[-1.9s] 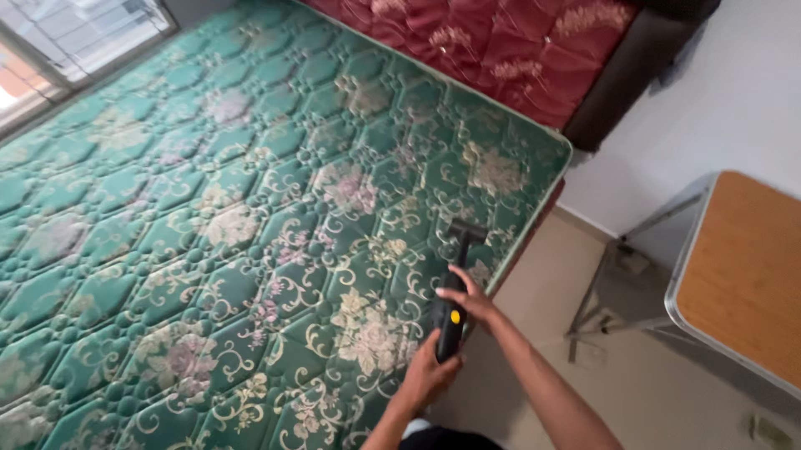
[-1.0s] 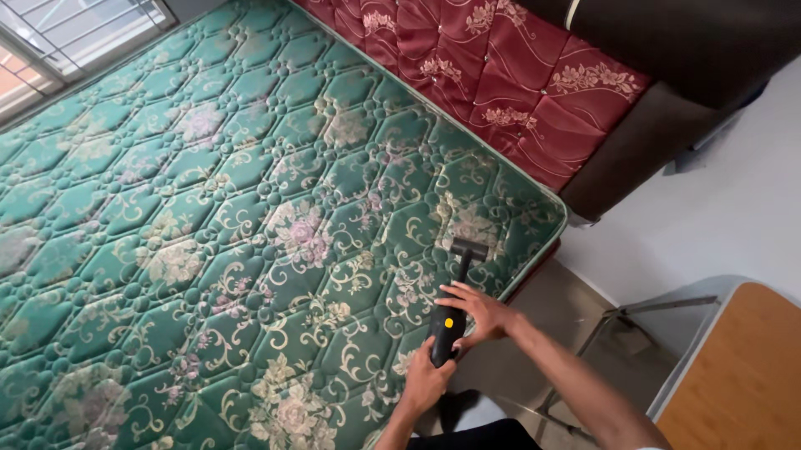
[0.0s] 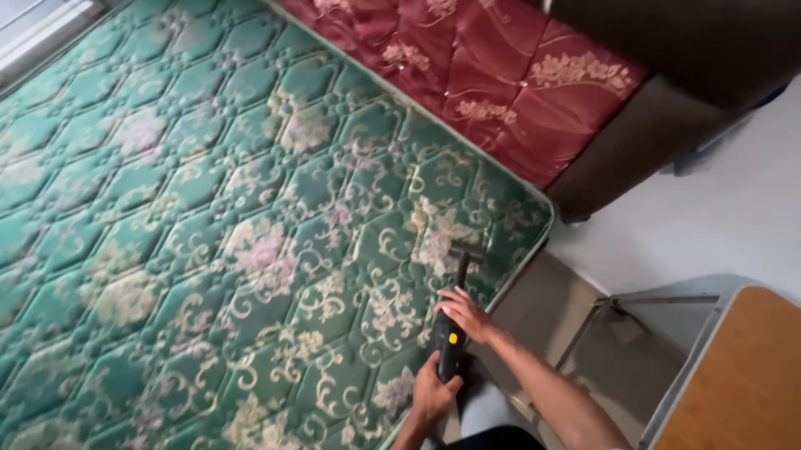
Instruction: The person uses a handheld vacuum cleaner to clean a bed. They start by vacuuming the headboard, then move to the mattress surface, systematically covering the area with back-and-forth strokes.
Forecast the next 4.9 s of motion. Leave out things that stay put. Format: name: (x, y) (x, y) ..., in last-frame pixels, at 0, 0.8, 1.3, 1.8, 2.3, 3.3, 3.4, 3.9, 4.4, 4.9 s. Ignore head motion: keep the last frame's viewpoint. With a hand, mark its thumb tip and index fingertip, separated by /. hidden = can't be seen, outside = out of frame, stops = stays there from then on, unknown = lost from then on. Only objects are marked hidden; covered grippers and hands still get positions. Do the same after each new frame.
black handheld vacuum cleaner: (453, 321) (490, 242) (496, 281) (495, 260) (514, 244) (634, 189) (650, 165) (661, 209) (659, 159) (661, 145)
left hand: (458, 377)/(452, 362) (500, 285)/(489, 273) (507, 329)/(496, 314) (507, 304)/(501, 296) (509, 338)/(500, 321) (612, 298)/(606, 283) (633, 275)/(628, 259) (658, 314)/(655, 288) (665, 267)/(660, 248) (675, 258)/(669, 236)
right hand: (448, 309)/(438, 310) (480, 239)/(471, 236) (485, 275)/(478, 270) (485, 254)/(478, 252) (510, 230)/(505, 214) (629, 168)/(630, 144) (640, 147)/(641, 120) (649, 185)/(647, 164) (647, 133)/(640, 115) (643, 125)/(636, 109)

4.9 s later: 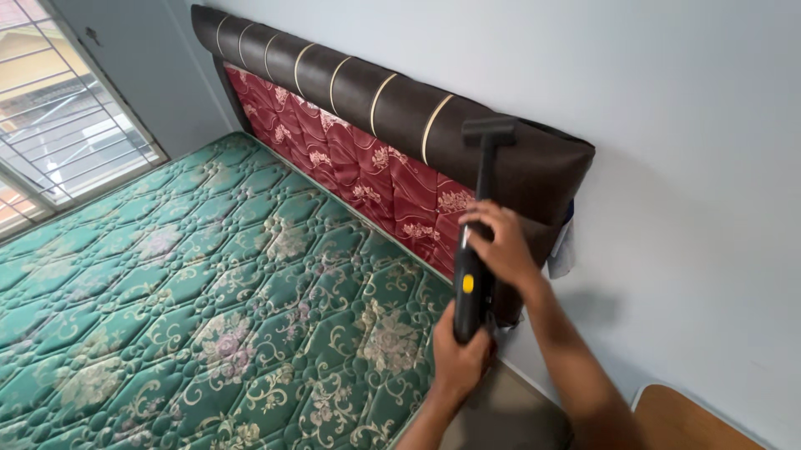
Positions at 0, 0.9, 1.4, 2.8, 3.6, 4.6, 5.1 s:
black handheld vacuum cleaner: (473, 247) (451, 194) (435, 239) (413, 271) (415, 177) (395, 250) (397, 176)
left hand: (484, 329)/(481, 312) (454, 261)/(453, 251) (435, 316)/(434, 306) (405, 353)/(409, 333) (411, 233)/(408, 231) (391, 319)/(390, 317) (392, 231)/(390, 233)
right hand: (470, 236)/(465, 225) (447, 183)/(444, 174) (433, 228)/(429, 214) (408, 259)/(405, 245) (417, 166)/(415, 156) (391, 240)/(387, 226) (398, 169)/(396, 158)

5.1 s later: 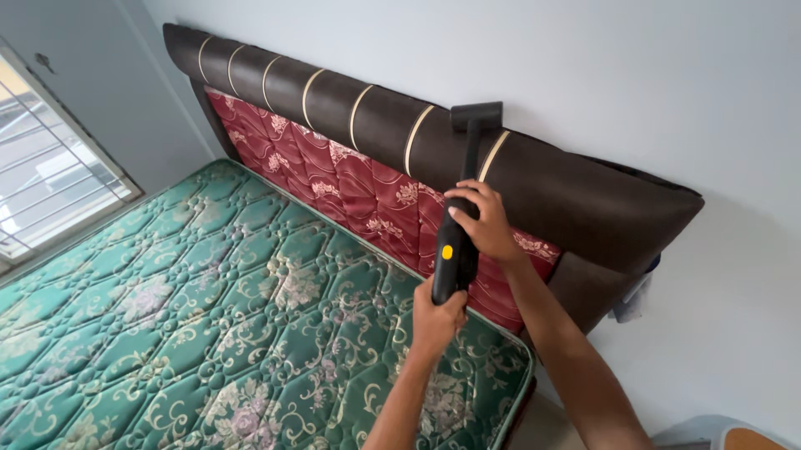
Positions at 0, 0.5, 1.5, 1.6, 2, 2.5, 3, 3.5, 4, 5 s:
black handheld vacuum cleaner: (458, 221) (444, 285) (431, 194) (429, 199) (427, 276) (426, 253) (433, 212) (428, 265) (416, 184) (413, 213)
left hand: (464, 292)/(461, 294) (452, 364)/(448, 355) (439, 261)/(438, 259) (436, 267)/(435, 265) (436, 358)/(434, 351) (430, 330)/(427, 327) (444, 280)/(442, 277) (441, 345)/(439, 341) (434, 242)/(426, 245) (429, 281)/(426, 281)
right hand: (455, 211)/(450, 197) (438, 272)/(435, 257) (427, 186)/(422, 173) (427, 187)/(422, 177) (423, 265)/(418, 251) (423, 244)/(415, 227) (432, 203)/(424, 188) (424, 255)/(417, 238) (420, 170)/(408, 163) (409, 205)/(397, 199)

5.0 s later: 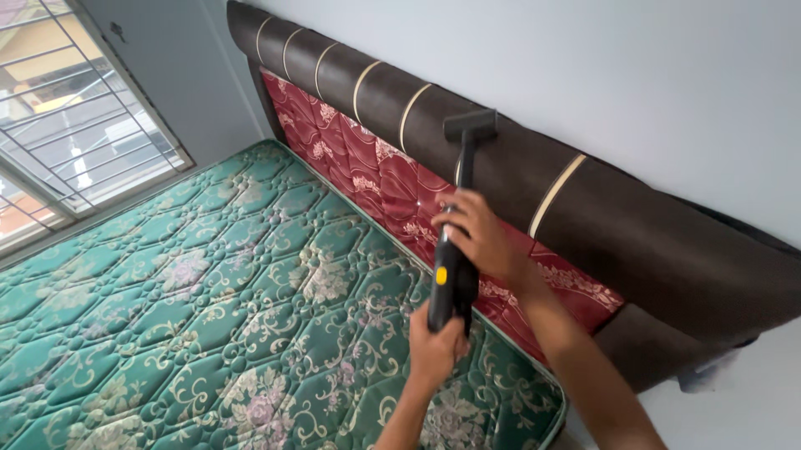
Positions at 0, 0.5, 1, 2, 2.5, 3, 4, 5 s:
black handheld vacuum cleaner: (453, 241) (457, 237) (455, 290) (452, 286) (440, 236) (442, 220) (439, 236) (435, 240)
left hand: (459, 319)/(456, 320) (468, 313)/(466, 308) (460, 376)/(453, 355) (466, 375)/(466, 363) (455, 310)/(451, 309) (459, 295)/(456, 292) (454, 294)/(447, 284) (443, 299)/(439, 291)
right hand: (449, 231)/(437, 222) (453, 227)/(441, 217) (450, 282)/(437, 268) (442, 276)/(432, 266) (433, 226)/(422, 219) (437, 211)/(425, 204) (424, 227)/(417, 221) (418, 232)/(415, 229)

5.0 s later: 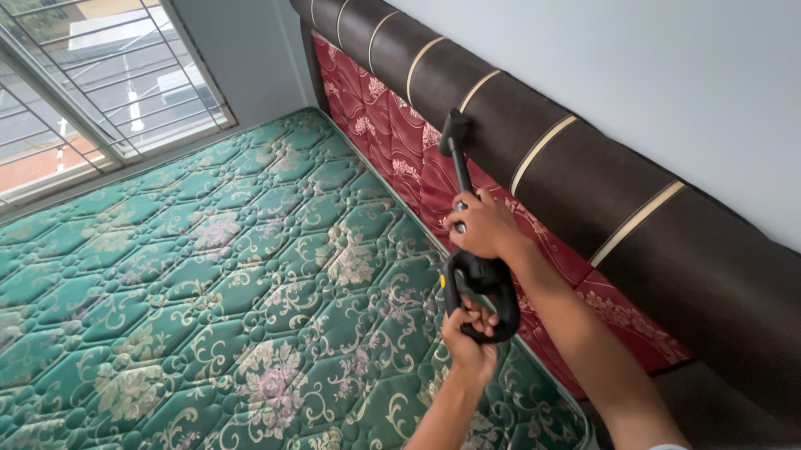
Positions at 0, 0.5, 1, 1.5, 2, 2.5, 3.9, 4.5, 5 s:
black handheld vacuum cleaner: (472, 246) (485, 323) (457, 237) (482, 235) (481, 184) (491, 286) (464, 270) (501, 315) (526, 259)
left hand: (472, 313)/(469, 303) (484, 410)/(482, 396) (450, 312)/(450, 309) (489, 319)/(490, 309) (489, 259)/(489, 250) (489, 385)/(493, 366) (466, 340)/(468, 335) (497, 423)/(502, 391) (520, 356)/(525, 343)
right hand: (455, 234)/(451, 230) (473, 305)/(468, 294) (456, 224)/(450, 212) (484, 223)/(476, 209) (480, 174)/(472, 164) (489, 274)/(482, 258) (447, 255)/(443, 247) (500, 301)/(494, 282) (526, 245)/(520, 229)

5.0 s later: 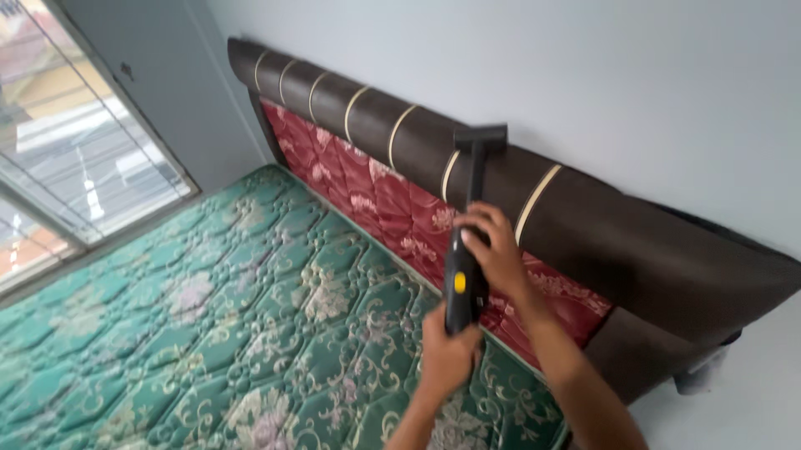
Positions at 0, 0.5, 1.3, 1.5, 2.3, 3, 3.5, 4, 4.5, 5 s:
black handheld vacuum cleaner: (467, 247) (474, 265) (497, 282) (493, 274) (470, 274) (488, 365) (462, 298) (495, 368) (518, 363) (531, 288)
left hand: (476, 330)/(478, 319) (478, 352)/(478, 341) (501, 376)/(499, 363) (496, 364)/(498, 354) (477, 356)/(478, 351) outside (470, 374)/(468, 368) outside outside (537, 391)/(535, 381)
right hand: (466, 237)/(459, 224) (473, 253)/(465, 238) (496, 268)/(488, 251) (494, 264)/(481, 242) (456, 266)/(454, 252) (475, 351)/(473, 333) (441, 284)/(438, 269) (480, 353)/(476, 336) (513, 344)/(510, 324) (530, 273)/(522, 254)

